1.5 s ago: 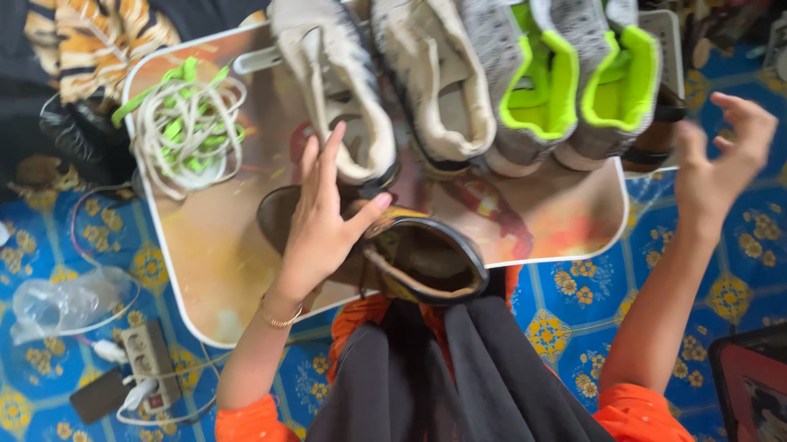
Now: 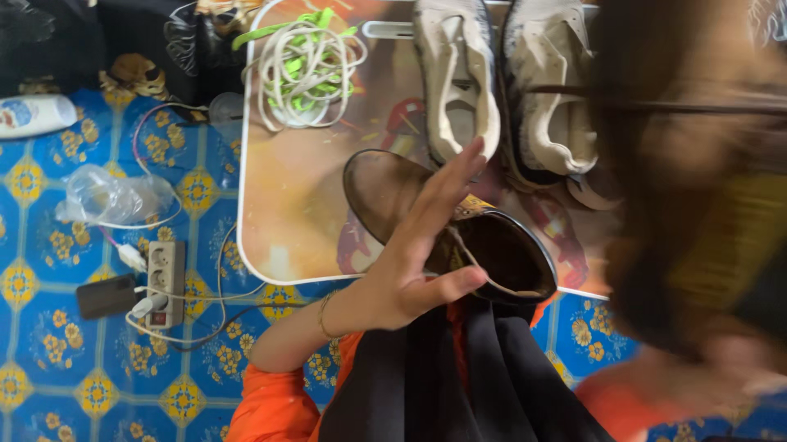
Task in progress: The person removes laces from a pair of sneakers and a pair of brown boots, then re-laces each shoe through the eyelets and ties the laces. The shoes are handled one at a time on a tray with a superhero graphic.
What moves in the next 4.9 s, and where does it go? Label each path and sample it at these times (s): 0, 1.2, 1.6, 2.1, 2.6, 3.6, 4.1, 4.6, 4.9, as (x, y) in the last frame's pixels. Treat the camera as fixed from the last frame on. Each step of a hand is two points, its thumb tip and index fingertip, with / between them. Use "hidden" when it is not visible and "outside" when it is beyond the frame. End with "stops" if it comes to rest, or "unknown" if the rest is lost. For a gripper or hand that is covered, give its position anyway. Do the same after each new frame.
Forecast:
brown Caterpillar boot: (695, 196) (266, 144) (283, 149) stops
gray sneaker with neon green lining: (711, 131) (711, 131) (701, 132) outside (702, 175) (714, 217) stops
gray sneaker with neon green lining: (626, 111) (626, 111) (626, 111) (626, 111) (626, 111) outside (732, 157) stops
white sneaker with black stripes: (551, 92) (551, 92) (551, 92) (551, 92) (551, 92) (551, 92) (551, 92) (551, 92) (582, 95)
white sneaker with black stripes: (457, 80) (457, 80) (457, 80) (457, 80) (457, 80) (457, 80) (457, 80) (456, 64) (460, 67)
left hand: (471, 275)/(456, 167) (290, 188)/(222, 124) (494, 247)/(511, 154) (569, 231)/(605, 176) (580, 206)/(609, 159) (584, 200)/(605, 162) (587, 208)/(604, 168) (492, 168)/(466, 118) (491, 167)/(464, 153)
right hand: (666, 306)/outside (363, 264)/(365, 234) (650, 196)/(738, 189) (785, 255)/outside (689, 202)/(747, 193) outside (708, 185)/(769, 133) (538, 198)/(603, 148) (576, 178)/(635, 172)

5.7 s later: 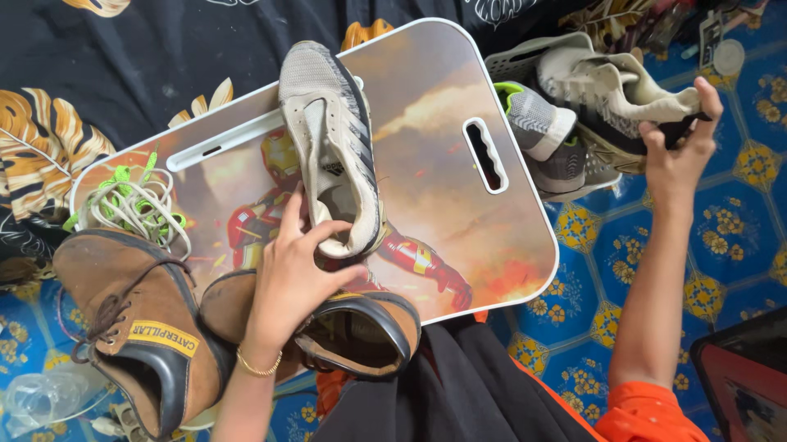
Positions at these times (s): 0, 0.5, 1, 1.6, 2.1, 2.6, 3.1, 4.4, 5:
brown Caterpillar boot: (322, 325) (322, 325) (322, 325) (311, 329) (321, 315) (339, 280) (341, 279) (347, 282) (347, 282)
white sneaker with black stripes: (615, 98) (621, 145) stops
white sneaker with black stripes: (330, 147) (391, 132) (586, 112) (606, 91) (617, 78) stops
Iron Man tray table: (320, 221) (320, 221) (320, 221) (320, 221) (320, 221) (320, 221) (320, 221) (337, 236) (330, 241)
left hand: (360, 265)/(342, 237) (407, 229)/(385, 209) (460, 310)/(467, 235) (266, 344)/(267, 324) (293, 331)/(301, 295) (311, 282)/(329, 253) (316, 284)/(333, 256) (345, 373)/(340, 312) (346, 377)/(326, 323)
right hand: (642, 125)/(694, 88) (538, 218)/(573, 150) (536, 187)/(672, 175) (596, 144)/(684, 89) (489, 247)/(518, 204) (409, 174)/(389, 184) (397, 182)/(386, 189) (445, 311)/(443, 303) (443, 314)/(433, 301)

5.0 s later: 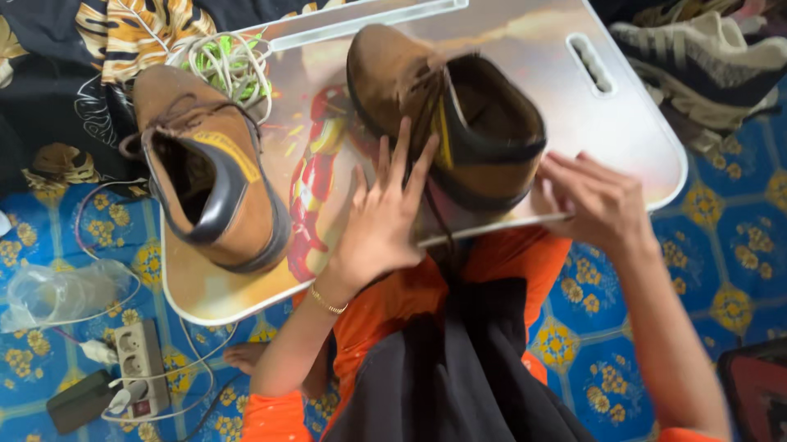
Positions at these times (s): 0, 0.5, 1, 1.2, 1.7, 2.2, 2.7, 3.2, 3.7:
brown Caterpillar boot: (445, 117) (445, 117) (445, 117) (445, 117) (445, 117) (445, 117) (441, 111) (423, 93) (424, 91)
Iron Man tray table: (412, 123) (412, 125) (417, 129) (421, 126) (423, 138) stops
left hand: (416, 251)/(431, 140) (420, 240)/(435, 139) (422, 225)/(434, 126) (423, 220)/(440, 115) (425, 240)/(447, 163) (438, 260)/(450, 173) (460, 180)/(405, 110) (422, 150)/(389, 78) (423, 152)/(407, 89)
right hand: (544, 189)/(542, 161) (542, 192)/(540, 149) (539, 192)/(535, 135) (549, 188)/(540, 138) (550, 205)/(546, 181) (544, 238)/(546, 180) (513, 163)/(507, 110) (469, 150)/(467, 66) (468, 148)/(459, 78)

